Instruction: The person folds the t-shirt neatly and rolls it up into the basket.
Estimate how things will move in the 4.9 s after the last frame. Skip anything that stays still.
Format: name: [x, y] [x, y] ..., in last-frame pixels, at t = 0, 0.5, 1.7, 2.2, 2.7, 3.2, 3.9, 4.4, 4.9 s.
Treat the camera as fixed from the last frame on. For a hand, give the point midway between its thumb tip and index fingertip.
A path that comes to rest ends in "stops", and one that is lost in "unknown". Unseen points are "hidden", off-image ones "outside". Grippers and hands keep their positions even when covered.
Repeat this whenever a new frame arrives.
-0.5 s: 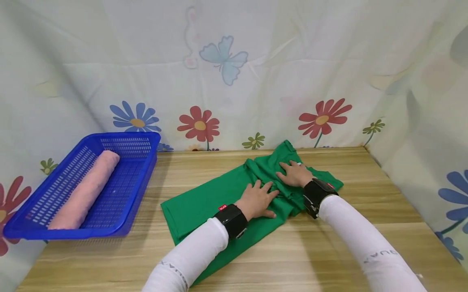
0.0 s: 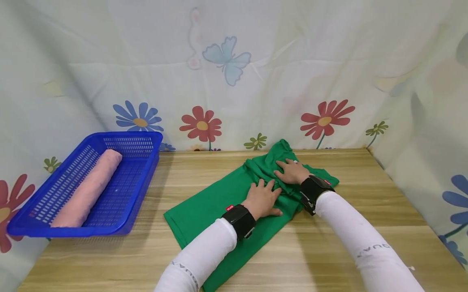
green t-shirt: [249, 203] [262, 206] [248, 202] [251, 206] stops
left hand: [284, 199] [267, 208] [233, 220] [237, 218] unknown
right hand: [279, 166] [277, 173] [249, 225] [270, 191] [284, 174] [280, 172] [269, 173] [267, 172] [265, 167]

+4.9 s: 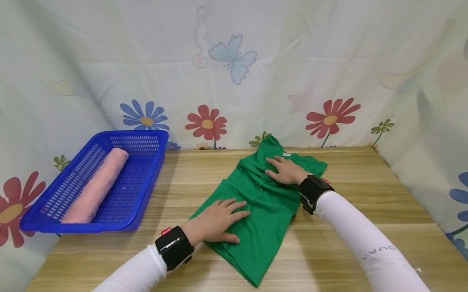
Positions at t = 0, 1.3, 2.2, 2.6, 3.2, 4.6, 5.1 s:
green t-shirt: [260, 203] [257, 199] [256, 198] [257, 199] [256, 197] [259, 187] [259, 190]
left hand: [249, 224] [271, 236] [274, 230] [254, 224] [246, 228] [250, 206] [243, 222]

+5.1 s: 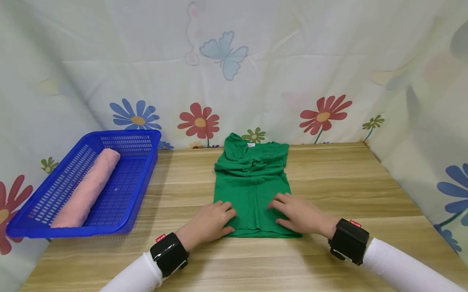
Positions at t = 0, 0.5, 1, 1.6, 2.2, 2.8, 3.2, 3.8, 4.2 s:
left hand: [238, 220] [232, 228] [231, 226] [227, 229] [229, 209] [230, 188] [230, 186] stops
right hand: [274, 213] [285, 228] [287, 225] [289, 230] [289, 205] [280, 185] [277, 184] [279, 180] [280, 180]

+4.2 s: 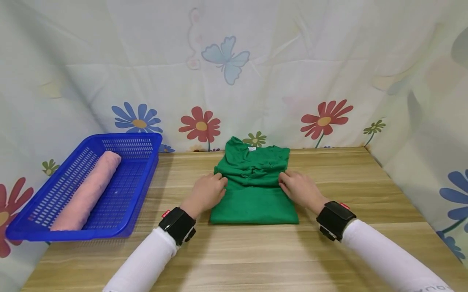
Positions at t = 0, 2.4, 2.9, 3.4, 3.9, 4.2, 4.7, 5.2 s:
left hand: [230, 187] [232, 218] [233, 213] [237, 221] [236, 220] [233, 221] [234, 215] [234, 215]
right hand: [281, 184] [281, 216] unknown

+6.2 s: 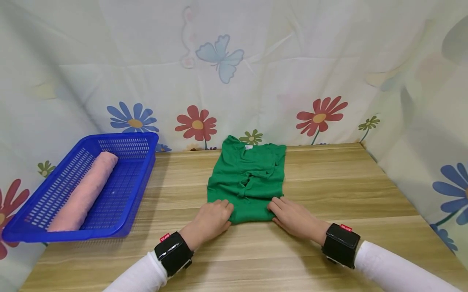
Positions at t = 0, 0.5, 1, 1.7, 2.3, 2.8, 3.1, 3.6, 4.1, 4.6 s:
right hand: [273, 212] [273, 215] [272, 214] [271, 222] [274, 216] [275, 209] [276, 206] [272, 214] [274, 211] [275, 206]

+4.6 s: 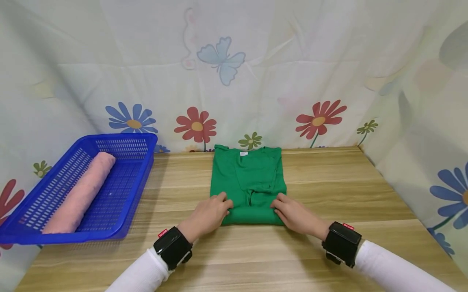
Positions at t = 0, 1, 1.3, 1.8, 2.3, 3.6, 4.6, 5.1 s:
left hand: [235, 209] [235, 211] [235, 208] [236, 209] [236, 202] [234, 206] [233, 198] [233, 200]
right hand: [275, 209] [275, 212] [276, 209] [278, 207] [277, 204] [273, 204] [272, 200] [272, 199]

